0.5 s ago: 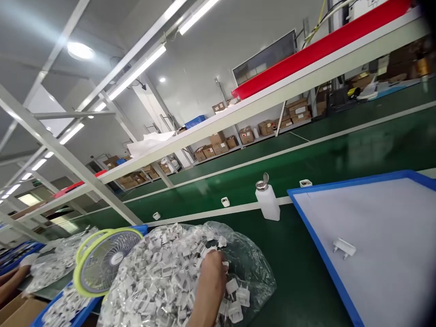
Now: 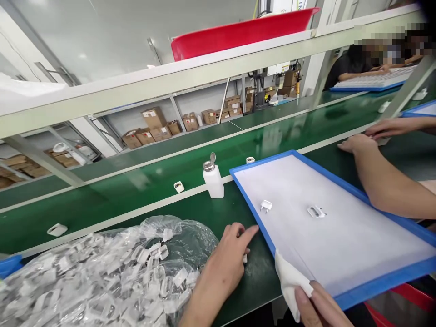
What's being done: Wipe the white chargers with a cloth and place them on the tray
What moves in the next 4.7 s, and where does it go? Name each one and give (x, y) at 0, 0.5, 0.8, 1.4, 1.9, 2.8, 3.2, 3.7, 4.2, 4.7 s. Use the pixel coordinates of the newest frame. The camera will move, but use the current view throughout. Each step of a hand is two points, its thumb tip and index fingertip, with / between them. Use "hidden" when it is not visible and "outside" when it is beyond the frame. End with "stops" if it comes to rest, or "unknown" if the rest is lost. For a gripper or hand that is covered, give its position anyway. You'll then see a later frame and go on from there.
white wiping cloth: hidden (258, 266) (246, 257) (246, 269) (246, 271) (248, 269) (254, 284) (254, 293) (240, 311) (237, 297)
white charger plug: (245, 258) (238, 268) (240, 270) (235, 271) (238, 278) (240, 281) (240, 301) (220, 279) (219, 298) (217, 294)
left hand: (239, 251)/(255, 237) (240, 278)/(237, 249) (235, 279)/(240, 260) (228, 276)/(239, 265) (231, 280)/(241, 265) (232, 279)/(251, 277) (229, 294)/(246, 289) (229, 280)/(234, 269) (234, 309)/(240, 296) (232, 303)/(238, 294)

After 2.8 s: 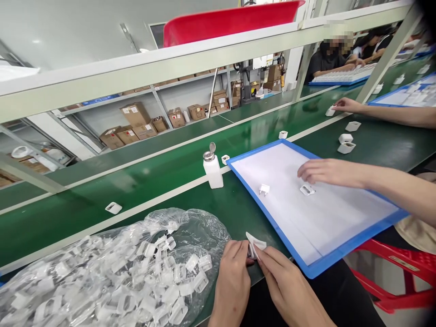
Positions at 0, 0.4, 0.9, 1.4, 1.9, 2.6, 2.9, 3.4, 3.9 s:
white wiping cloth: (255, 243) (265, 251) (267, 258) (259, 271) (254, 261) (253, 260) (254, 257) (260, 253) (257, 261)
white charger plug: (250, 253) (258, 263) (240, 246) (245, 257) (241, 255) (242, 257) (243, 257) (249, 261) (247, 252)
left hand: (242, 255)/(259, 250) (244, 264)/(259, 256) (246, 249)/(246, 242) (257, 267)/(257, 261) (254, 263)/(255, 259) (258, 264)/(258, 261) (256, 262)/(261, 268) (258, 267)/(266, 280) (269, 264)/(265, 265)
right hand: (262, 260)/(248, 254) (271, 249)/(263, 259) (273, 270)/(259, 262) (268, 294)/(255, 264) (263, 287)/(251, 259) (258, 286)/(248, 264) (264, 279)/(256, 258) (272, 279)/(254, 262) (268, 287)/(254, 262)

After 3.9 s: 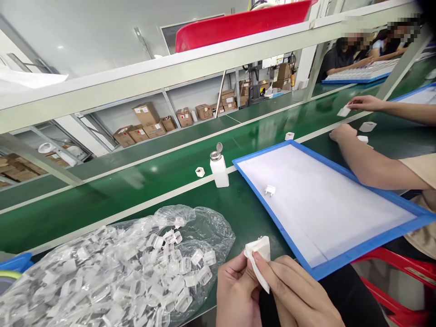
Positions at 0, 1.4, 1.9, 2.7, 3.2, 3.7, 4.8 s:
white wiping cloth: (260, 258) hidden hidden (328, 194) (279, 180) (276, 179) (273, 179)
white dispenser bottle with metal cap: (219, 170) (219, 170) (219, 170) (218, 167) (245, 167) (248, 168) (251, 166)
white charger plug: (251, 250) (301, 169) (302, 174) stops
left hand: (271, 261)/(268, 263) (316, 169)/(302, 163) (292, 178)/(293, 195) (224, 165)/(217, 163) (239, 174)/(240, 155) (231, 173)/(245, 152) (234, 170)/(249, 151)

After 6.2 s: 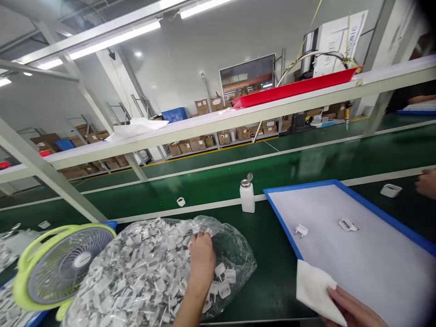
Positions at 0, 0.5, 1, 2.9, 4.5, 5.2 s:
white wiping cloth: hidden hidden (307, 282) hidden (324, 291) hidden
white charger plug: hidden hidden (267, 265) (276, 270) (287, 275) (331, 269)

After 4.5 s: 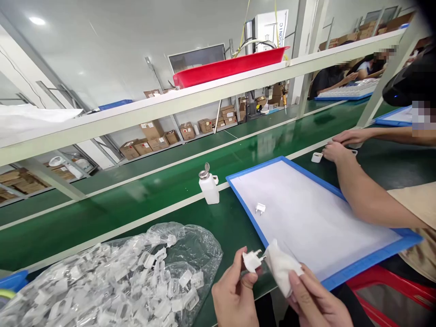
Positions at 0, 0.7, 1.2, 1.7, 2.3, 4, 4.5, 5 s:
white wiping cloth: (282, 265) hidden hidden (277, 256) (238, 252) (265, 264) (262, 260) (260, 257)
white charger plug: (251, 261) (287, 239) (305, 250) (305, 250) (305, 250) hidden hidden hidden
white charger plug: hidden hidden hidden (213, 253) (232, 262) (248, 257) (253, 181) (253, 181)
white charger plug: hidden hidden hidden hidden (199, 262) (199, 262) (199, 262) (217, 257)
left hand: (254, 264)/(249, 250) (296, 236)/(291, 228) (199, 256)/(207, 251) (214, 252)/(215, 253) (226, 271)/(241, 261) (257, 257)/(263, 260) (246, 233)/(251, 224) (216, 268)/(220, 252)

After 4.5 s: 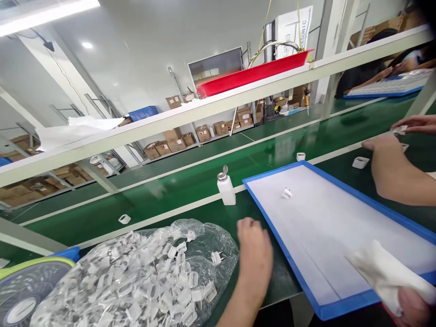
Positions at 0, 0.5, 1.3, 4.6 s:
white wiping cloth: (281, 261) (279, 259) (262, 263) hidden
white charger plug: (217, 258) (235, 254) (257, 270) (305, 200)
left hand: (264, 235)/(269, 227) (234, 264)/(237, 250) (254, 267)/(269, 272) (253, 270)/(259, 256)

